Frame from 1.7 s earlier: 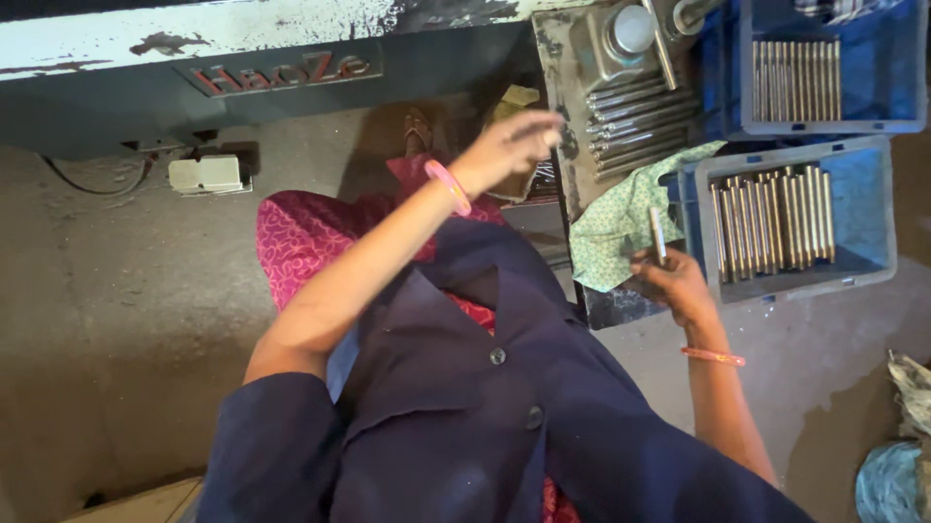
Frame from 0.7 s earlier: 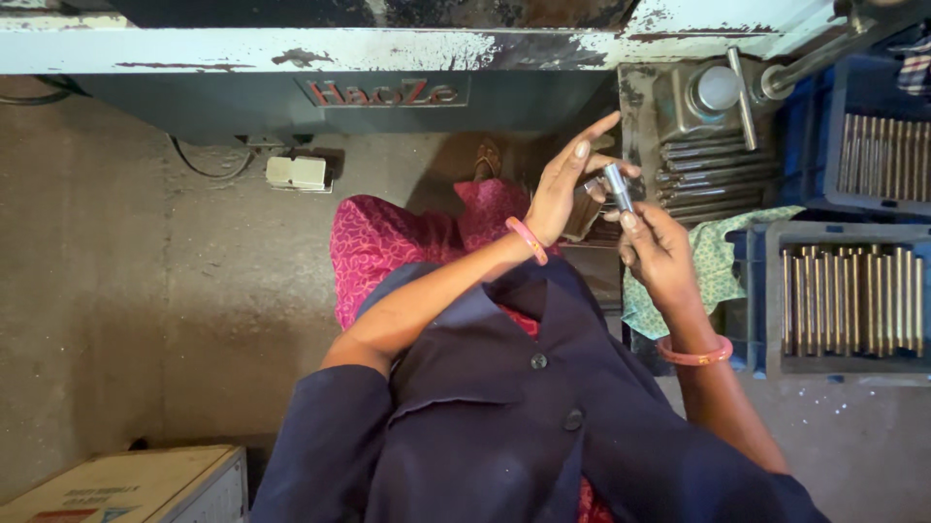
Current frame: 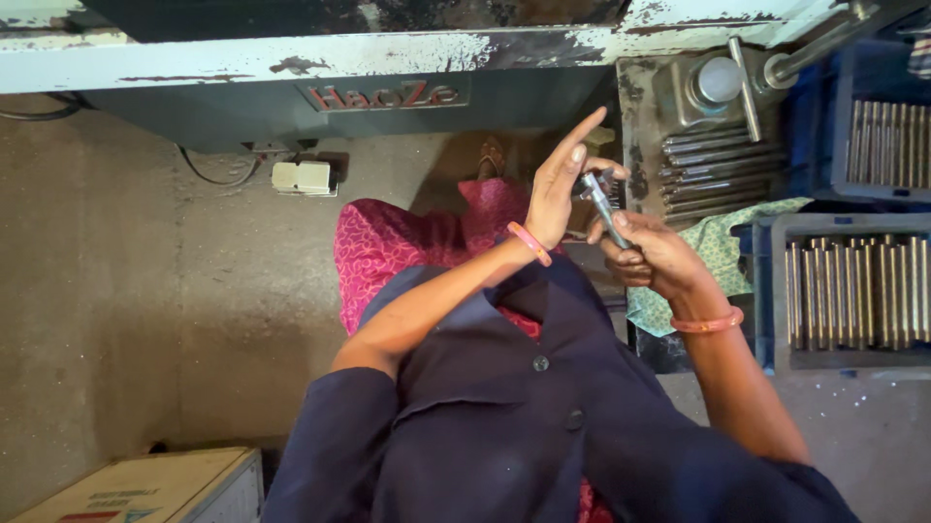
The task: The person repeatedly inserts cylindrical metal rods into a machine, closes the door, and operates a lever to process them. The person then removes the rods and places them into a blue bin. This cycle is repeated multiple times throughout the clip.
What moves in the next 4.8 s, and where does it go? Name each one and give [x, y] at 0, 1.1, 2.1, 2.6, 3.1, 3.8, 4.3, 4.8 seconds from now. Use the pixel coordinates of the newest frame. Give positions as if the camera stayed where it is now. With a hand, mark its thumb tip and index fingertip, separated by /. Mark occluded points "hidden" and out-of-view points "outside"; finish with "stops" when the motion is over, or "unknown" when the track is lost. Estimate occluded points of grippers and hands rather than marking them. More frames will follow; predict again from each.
steel rod: [605, 212] [877, 166] hidden hidden hidden hidden hidden hidden
dark U-shaped snap gauge: [594, 185] [659, 259] [680, 273] [678, 269] stops
left hand: [578, 149]/[598, 114] [648, 258]/[654, 247] [623, 283]/[671, 270] [631, 284]/[664, 252] [620, 269]/[643, 237] [613, 263]/[632, 229] [608, 257]/[626, 224] [603, 235]/[613, 206]
right hand: [619, 215]/[596, 238] [865, 173]/[870, 161] [802, 159]/[799, 149] [802, 124]/[804, 89] [805, 95]/[798, 79] [822, 115]/[819, 90] [829, 117]/[845, 96] [755, 167]/[743, 156]

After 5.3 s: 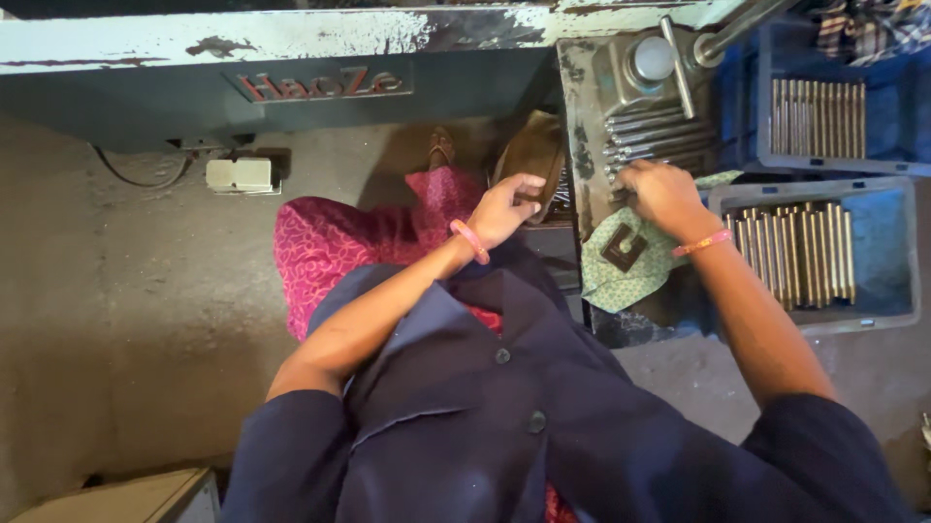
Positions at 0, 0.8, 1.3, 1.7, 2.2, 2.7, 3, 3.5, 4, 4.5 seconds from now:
steel rod: [626, 193] [628, 168] [597, 160] [580, 138] [576, 136] [602, 128] [604, 114] [611, 131] [601, 137] [594, 157]
left hand: [537, 207]/[540, 182] [559, 204]/[569, 175] [578, 178]/[587, 154] [580, 161]/[581, 140] [580, 160]/[590, 143] [598, 145]/[620, 121] [621, 138]/[639, 109] [616, 152]/[632, 118] [605, 151]/[621, 124] [604, 158]/[620, 139]
right hand: [635, 200]/[620, 186] [629, 181]/[625, 161] [594, 170]/[593, 147] [603, 154]/[606, 133] [597, 153]/[578, 139] [609, 130]/[602, 119] [601, 129]/[596, 118] [603, 114]/[592, 101] [594, 116]/[580, 99] [593, 134]/[582, 114]

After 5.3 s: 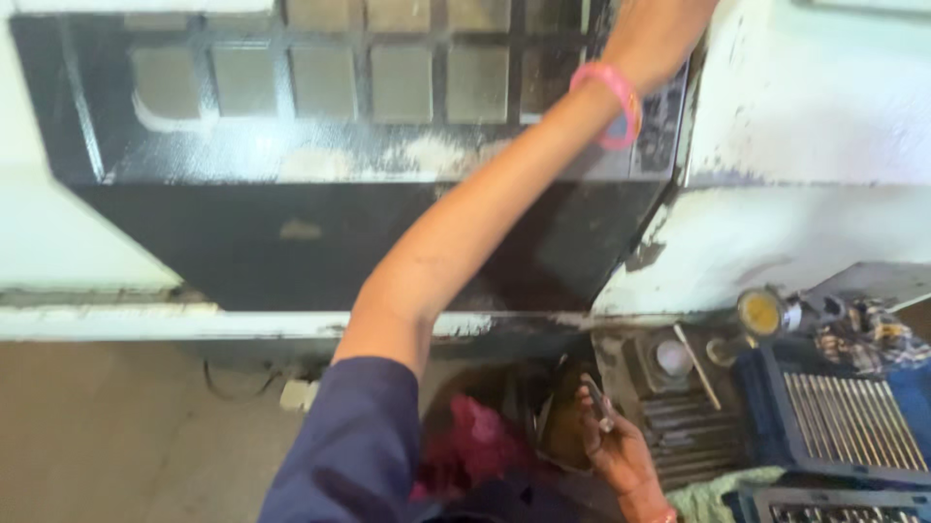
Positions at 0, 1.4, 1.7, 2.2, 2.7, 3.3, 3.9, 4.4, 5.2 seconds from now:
steel rod: [598, 404] [655, 335] [655, 334] [648, 339] [665, 342] [693, 301] [665, 110] [606, 16] hidden
black sliding machine door with grid window: [371, 145] [383, 131] [375, 128] [376, 137] [350, 130] [323, 149] [259, 153] [238, 180] [259, 209]
left hand: outside [740, 15]/[736, 27] [730, 21]/[729, 27] [726, 29]/[722, 22] [704, 22]/[696, 10] [667, 7]/[648, 2] [610, 23]/[584, 9] [578, 53]/[546, 38] [596, 64]/[553, 45]
right hand: [610, 404]/[589, 383] [652, 338]/[637, 318] [655, 336]/[639, 317] [648, 339]/[633, 324] [690, 338]/[678, 335] [718, 293]/[698, 284] [655, 86]/[654, 96] outside outside

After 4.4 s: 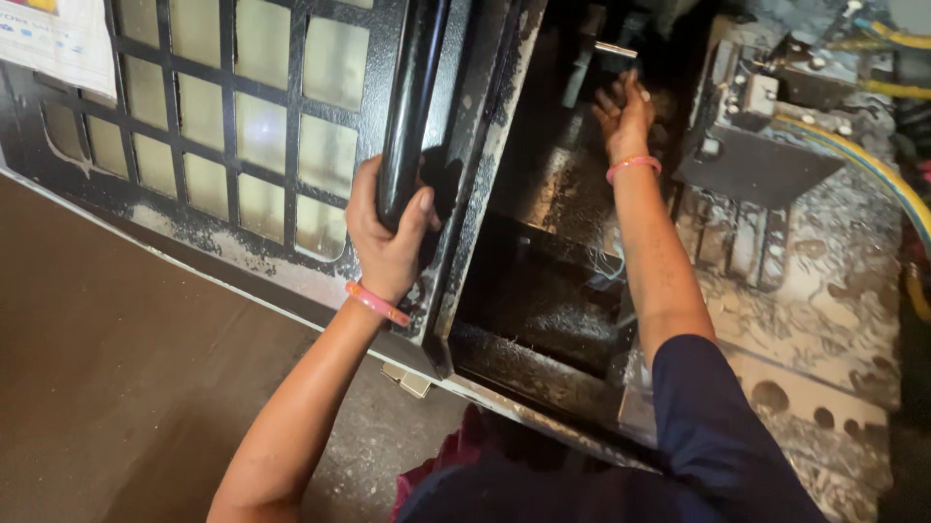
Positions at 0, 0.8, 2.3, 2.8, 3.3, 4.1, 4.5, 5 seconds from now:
steel rod: [618, 96] hidden hidden hidden hidden [637, 49] stops
steel rod: [615, 49] [658, 68] hidden hidden [613, 111] stops
black sliding machine door with grid window: [247, 153] [283, 159] hidden [386, 254] [341, 201] [305, 130] [295, 134] [295, 131]
left hand: [427, 189]/[407, 162] [425, 212]/[400, 176] unknown
right hand: [638, 38]/[628, 43] [736, 23]/[676, 35] unknown

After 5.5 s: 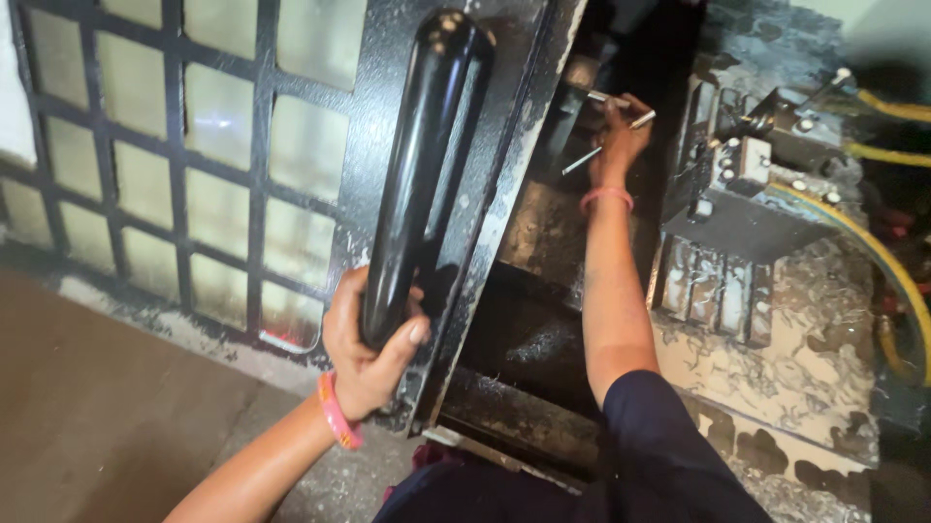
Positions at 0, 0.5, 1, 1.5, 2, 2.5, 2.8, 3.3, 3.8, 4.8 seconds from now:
steel rod: [608, 144] [645, 125] [642, 139] [716, 357] [758, 489] outside outside outside outside outside
black sliding machine door with grid window: [262, 189] [301, 212] [275, 173] [252, 139] [241, 120] [276, 150] [317, 164] [464, 181] [502, 208] [537, 261]
left hand: [421, 316]/[394, 273] [443, 341]/[414, 288] [455, 293]/[425, 246] [438, 255]/[417, 215] [405, 233]/[374, 194] [559, 286]/[534, 254] [701, 347]/[667, 294] outside/[915, 389] outside outside
right hand: [609, 90]/[628, 86] [616, 101]/[628, 96] [613, 101]/[630, 91] [701, 314]/[701, 311] [731, 470]/[733, 454] outside outside outside outside outside

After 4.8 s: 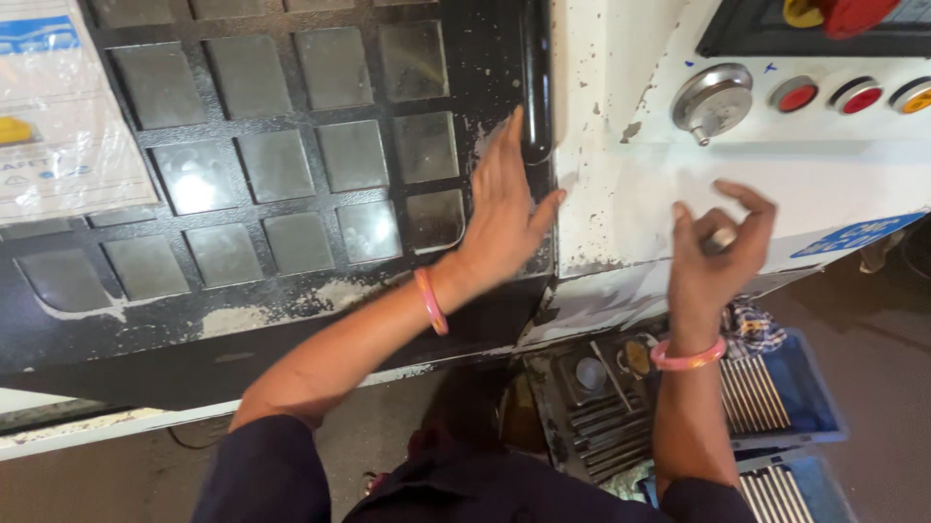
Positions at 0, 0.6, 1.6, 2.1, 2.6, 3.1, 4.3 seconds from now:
steel rod: [720, 238] [532, 349] [569, 387] [540, 431] [540, 442] [573, 461] [604, 502]
left hand: [559, 190]/[513, 110] [533, 371]/[535, 351] [452, 427]/[455, 410] [531, 466]/[538, 442] [532, 472]/[538, 456] [543, 481]/[544, 472] [600, 477]/[602, 466]
right hand: [676, 212]/[722, 195] [532, 357]/[534, 321] [588, 399]/[575, 377] [553, 414]/[535, 400] [538, 421]/[527, 410] [579, 480]/[579, 459] outside/[609, 505]

